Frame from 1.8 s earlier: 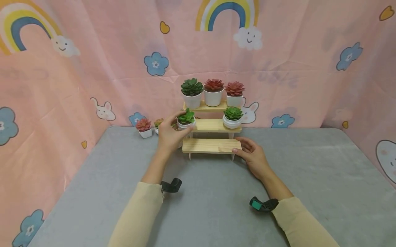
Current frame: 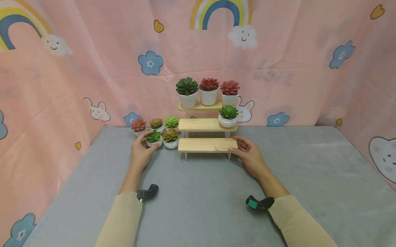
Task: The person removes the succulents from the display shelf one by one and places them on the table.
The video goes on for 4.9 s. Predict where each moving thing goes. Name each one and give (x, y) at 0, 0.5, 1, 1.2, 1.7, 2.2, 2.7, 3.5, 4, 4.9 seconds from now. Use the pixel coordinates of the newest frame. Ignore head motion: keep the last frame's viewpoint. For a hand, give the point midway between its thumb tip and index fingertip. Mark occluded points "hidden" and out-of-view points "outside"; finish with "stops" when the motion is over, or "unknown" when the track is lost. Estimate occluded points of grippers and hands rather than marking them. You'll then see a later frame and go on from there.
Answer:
small green rosette succulent in ribbed white pot: (228, 117) (228, 117) (228, 117) (228, 117) (229, 116) (229, 117) (226, 117) (191, 125) (143, 118) (135, 134)
left hand: (163, 137) (165, 125) (205, 115) (218, 115) (236, 114) (239, 117) (237, 118) (202, 124) (155, 118) (145, 133)

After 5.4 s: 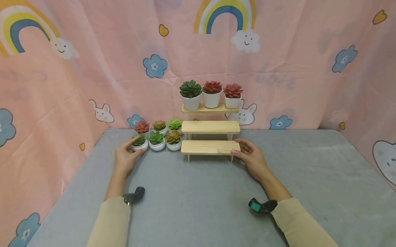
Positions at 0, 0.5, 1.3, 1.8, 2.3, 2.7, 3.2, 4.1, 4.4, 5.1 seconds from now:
large dark green succulent in white pot: (191, 95) (191, 95) (191, 95) (192, 95) (191, 96) (185, 104) (167, 128) (170, 146) (171, 150) (171, 151)
left hand: (149, 142) (149, 140) (190, 95) (202, 92) (201, 91) (195, 100) (176, 124) (177, 143) (178, 147) (178, 146)

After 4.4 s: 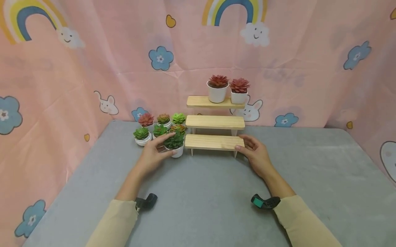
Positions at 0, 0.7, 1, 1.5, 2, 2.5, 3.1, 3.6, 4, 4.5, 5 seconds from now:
red succulent in round white pot: (217, 89) (217, 89) (217, 89) (217, 89) (218, 89) (217, 91) (207, 105) (179, 120) (148, 127) (146, 131) (153, 140)
left hand: (182, 142) (182, 141) (187, 123) (213, 93) (227, 84) (228, 87) (219, 102) (189, 118) (158, 124) (156, 128) (162, 137)

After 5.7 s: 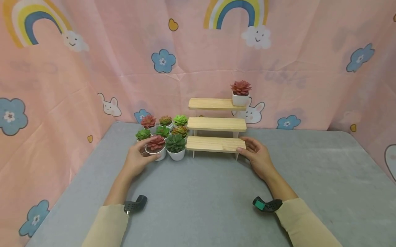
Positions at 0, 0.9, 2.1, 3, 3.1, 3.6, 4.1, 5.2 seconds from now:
red succulent in square white pot: (241, 93) (241, 93) (240, 93) (225, 101) (220, 102) (182, 119) (139, 128) (135, 151)
left hand: (166, 146) (193, 117) (251, 88) (238, 98) (233, 100) (193, 116) (150, 125) (147, 147)

